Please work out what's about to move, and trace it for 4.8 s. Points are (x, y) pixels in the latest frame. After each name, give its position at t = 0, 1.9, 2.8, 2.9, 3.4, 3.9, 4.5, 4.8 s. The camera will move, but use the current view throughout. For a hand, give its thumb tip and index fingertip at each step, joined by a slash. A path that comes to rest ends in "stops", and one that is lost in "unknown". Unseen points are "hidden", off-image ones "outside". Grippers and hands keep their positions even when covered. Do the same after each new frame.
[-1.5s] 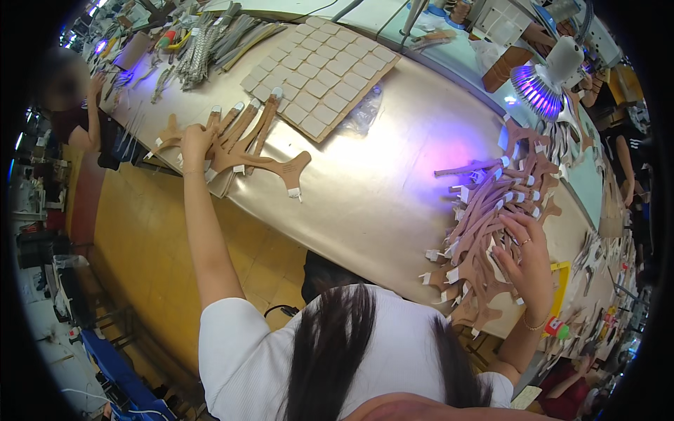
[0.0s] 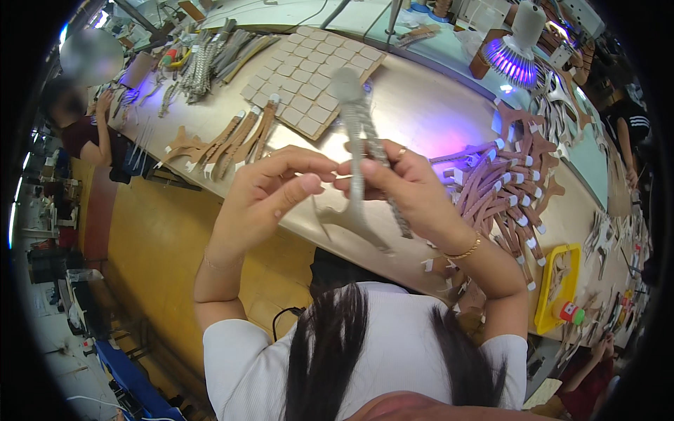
silver sandal upper with braided strap: (358, 195) (455, 175) (482, 157) stops
small beige adhesive patch: (307, 125) (302, 121) (398, 99) (402, 99) (456, 93) stops
left hand: (313, 179)/(329, 169) (292, 117)/(291, 117) (456, 63)/(462, 80) (457, 63)/(462, 80) (456, 62)/(458, 78) (459, 64)/(458, 79) (459, 69)/(459, 80) (457, 80)/(458, 83)
right hand: (367, 162)/(349, 149) (462, 130)/(456, 132) (477, 119)/(469, 132) (476, 119)/(469, 133) (475, 115)/(468, 132) stops

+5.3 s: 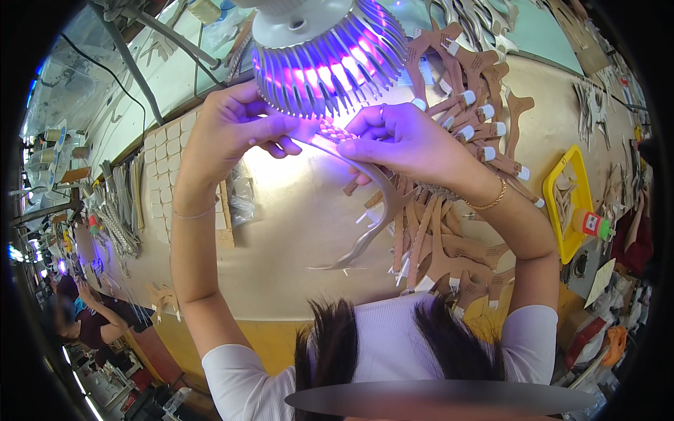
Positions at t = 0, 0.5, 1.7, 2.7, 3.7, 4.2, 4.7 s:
silver sandal upper with braided strap: (390, 193) (386, 200) (396, 204) (409, 204) (402, 213) (398, 211) (396, 210)
small beige adhesive patch: (302, 128) (297, 132) (310, 126) (317, 123) (301, 123) (311, 124) (310, 123)
left hand: (292, 121)/(297, 105) (295, 127)/(297, 107) (307, 149)/(316, 146) (312, 145)/(318, 149) (300, 143)/(303, 141) stops
right hand: (344, 148)/(346, 151) (340, 165)/(345, 161) (350, 166)/(360, 175) (368, 155)/(367, 166) (355, 164)/(365, 175) (345, 161)/(359, 172) (344, 161)/(358, 172)

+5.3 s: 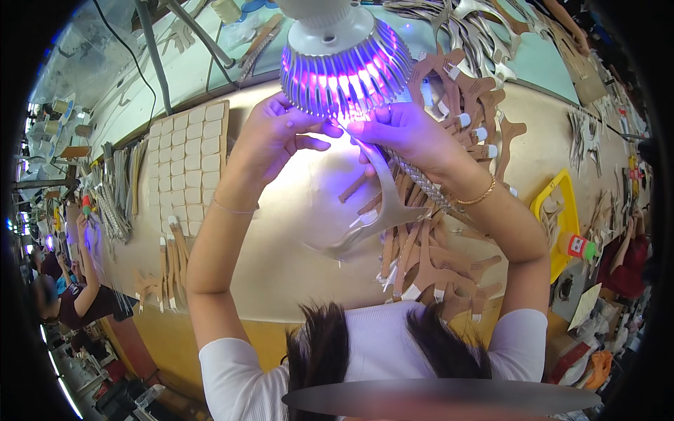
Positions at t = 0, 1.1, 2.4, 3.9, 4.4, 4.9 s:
silver sandal upper with braided strap: (388, 186) (377, 193) (379, 205) (391, 215) (403, 236) (380, 242)
small beige adhesive patch: hidden hidden (320, 131) (345, 112) (372, 131) (337, 128)
left hand: (316, 111)/(322, 99) (306, 94)/(314, 85) (308, 115)/(316, 104) (342, 152)/(342, 139) (371, 179)/(368, 166) (329, 215)/(326, 188)
right hand: (352, 129)/(357, 145) (347, 134)/(362, 154) (346, 152)/(358, 169) (356, 145)/(356, 140) (360, 151)/(362, 149) (319, 184)/(329, 173)

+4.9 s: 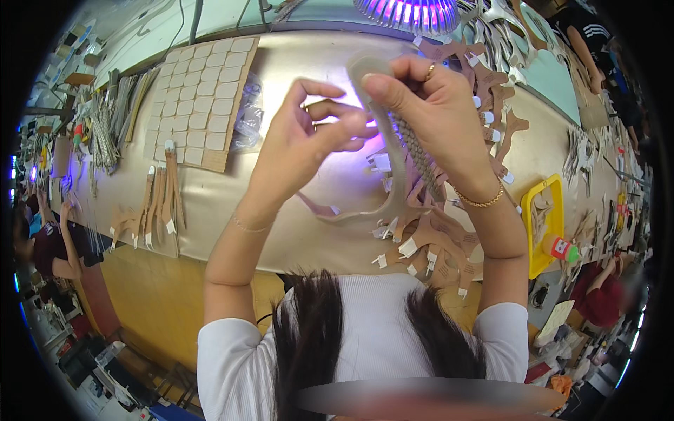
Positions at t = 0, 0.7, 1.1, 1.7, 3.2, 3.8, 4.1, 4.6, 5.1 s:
silver sandal upper with braided strap: (397, 174) (287, 179) stops
silver sandal upper with braided strap: (142, 208) (142, 208) (146, 205) (87, 272) (578, 277) (553, 313) (473, 234) (398, 189) (411, 155)
small beige adhesive patch: (368, 72) (256, 117) (267, 107) stops
small beige adhesive patch: hidden hidden hidden hidden (207, 139) (206, 140) (204, 142) (233, 125) (379, 66)
left hand: (360, 128)/(355, 111) (242, 201)/(235, 185) (149, 197)/(144, 196) (64, 278)/(66, 269) (214, 142)/(206, 136) (203, 141)/(203, 140) (190, 146)/(193, 145) (215, 113)/(215, 108) (382, 62)/(383, 61)
right hand: (368, 83)/(370, 87) (290, 101)/(308, 74) (293, 112)/(296, 84) (258, 143)/(257, 134) (641, 290)/(649, 236) (597, 296)/(587, 254) (480, 212)/(457, 198) (394, 165)/(373, 162) (403, 125)/(388, 124)

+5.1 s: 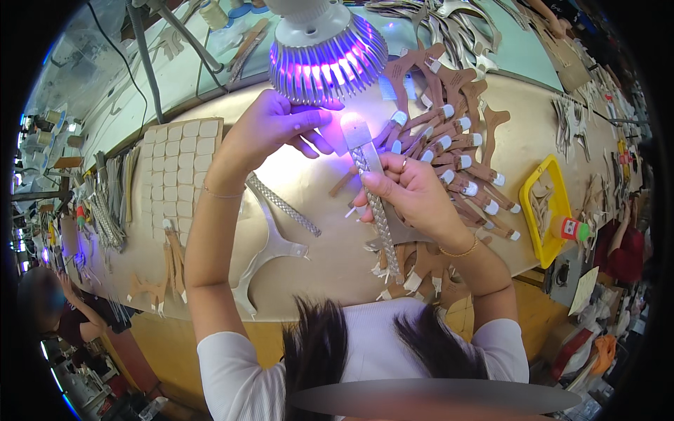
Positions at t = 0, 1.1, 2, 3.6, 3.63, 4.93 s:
left hand: (330, 115)/(334, 108) (321, 105)/(331, 91) (318, 105)/(325, 96) (332, 121)/(329, 107) (332, 122)/(329, 108) (339, 124)/(341, 112)
right hand: (366, 177)/(354, 175) (351, 162)/(341, 160) (344, 169)/(333, 161) (342, 172)/(336, 174) (342, 172)/(335, 174) (351, 157)/(345, 164)

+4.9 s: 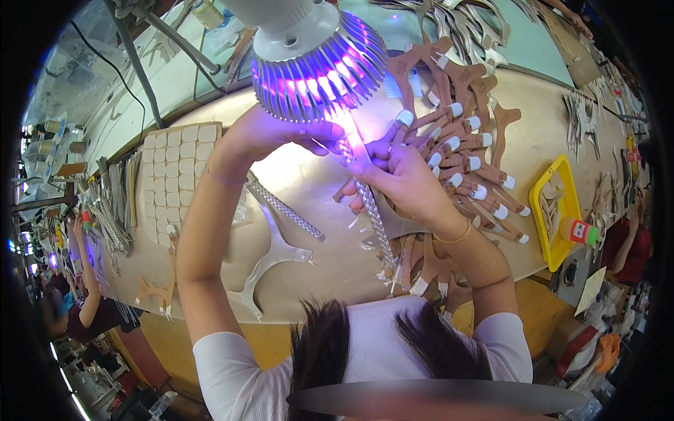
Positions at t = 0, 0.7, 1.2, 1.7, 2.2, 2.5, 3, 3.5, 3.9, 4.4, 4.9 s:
silver sandal upper with braided strap: (379, 208) (378, 211) (379, 212) (379, 216) (376, 221) (376, 228) (413, 255) (249, 296) (264, 285) stops
silver sandal upper with braided strap: (163, 293) (163, 293) (163, 293) (163, 293) (163, 293) (163, 293) (163, 293) (163, 293) (163, 293) (163, 294) (122, 354)
small beige adhesive patch: (341, 120) (337, 123) (336, 123) (336, 126) (342, 125) (360, 148) (425, 227) (166, 314) (213, 300) stops
left hand: (339, 130)/(342, 116) (340, 135)/(337, 119) (342, 134)/(344, 133) (345, 144)/(347, 145) (336, 145)/(338, 151) (351, 172)/(349, 173) (403, 290)/(401, 272) (215, 310)/(222, 293) (194, 293)/(195, 296) (177, 274)/(171, 264) (98, 383)/(79, 361)
right hand: (352, 165)/(348, 170) (350, 172)/(342, 168) (347, 172)/(340, 171) (347, 175)/(340, 174) (352, 167)/(345, 162) (361, 156)/(357, 150) (409, 271)/(396, 198) (533, 250)/(515, 183) (439, 245)/(418, 203) (448, 248)/(431, 225) (291, 337)/(276, 325)

